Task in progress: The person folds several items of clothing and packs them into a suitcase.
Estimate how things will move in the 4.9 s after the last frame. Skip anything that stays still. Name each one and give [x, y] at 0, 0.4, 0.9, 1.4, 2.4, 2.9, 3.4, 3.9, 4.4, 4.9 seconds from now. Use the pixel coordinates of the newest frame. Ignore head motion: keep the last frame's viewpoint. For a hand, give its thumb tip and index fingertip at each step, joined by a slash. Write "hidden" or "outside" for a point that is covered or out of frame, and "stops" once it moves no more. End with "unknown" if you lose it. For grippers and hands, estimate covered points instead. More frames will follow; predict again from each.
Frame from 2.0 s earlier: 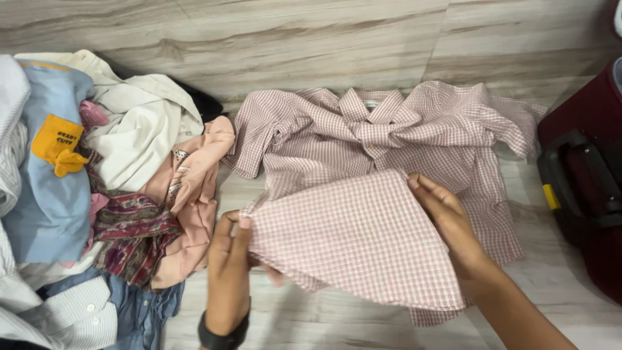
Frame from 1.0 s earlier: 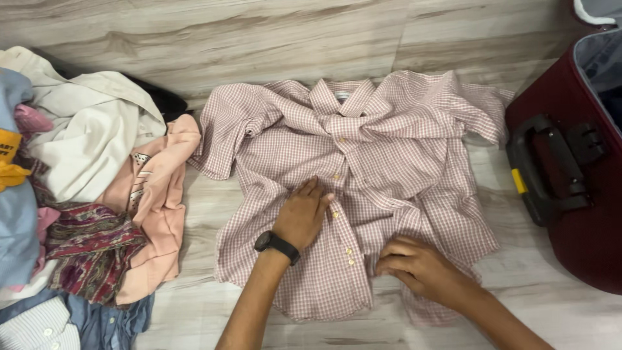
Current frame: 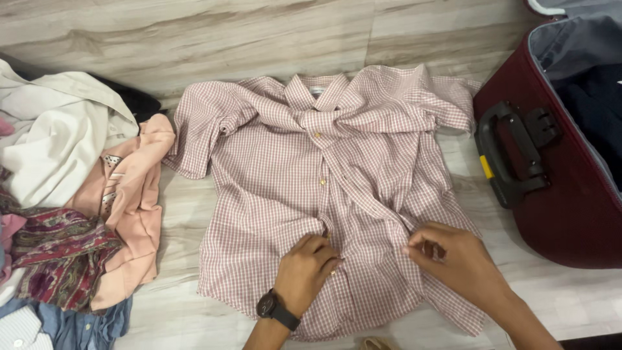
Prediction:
left hand: [340, 264]/[336, 255] [331, 258]/[327, 251] [362, 300]/[362, 297] [348, 244]/[352, 258] [342, 231]/[349, 228] [361, 288]/[350, 285] [351, 290]/[336, 295] [328, 209]/[327, 199] [332, 209]/[334, 202] [336, 205]/[335, 198]
right hand: [403, 256]/[410, 253] [397, 245]/[407, 224] [406, 236]/[412, 240] [358, 270]/[350, 270] [521, 242]/[513, 218] [492, 269]/[481, 247] [369, 188]/[381, 157] [346, 210]/[358, 196] [352, 205]/[353, 199] [345, 201]/[345, 197]

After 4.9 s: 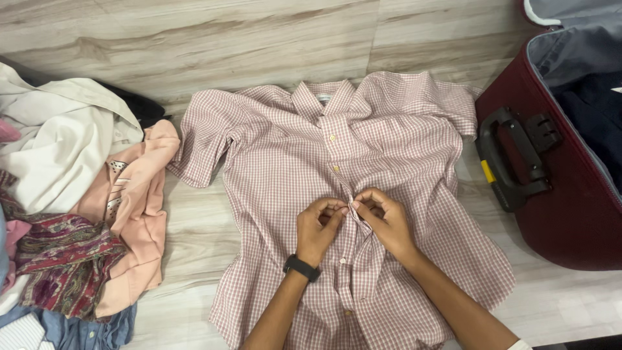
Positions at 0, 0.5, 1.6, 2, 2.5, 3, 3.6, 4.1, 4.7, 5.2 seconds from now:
right hand: [354, 207]/[353, 203] [355, 209]/[356, 192] [362, 206]/[361, 189] [356, 210]/[360, 190] [362, 213]/[363, 190] [359, 214]/[361, 198] [361, 210]/[360, 202] [364, 207]/[361, 197] stops

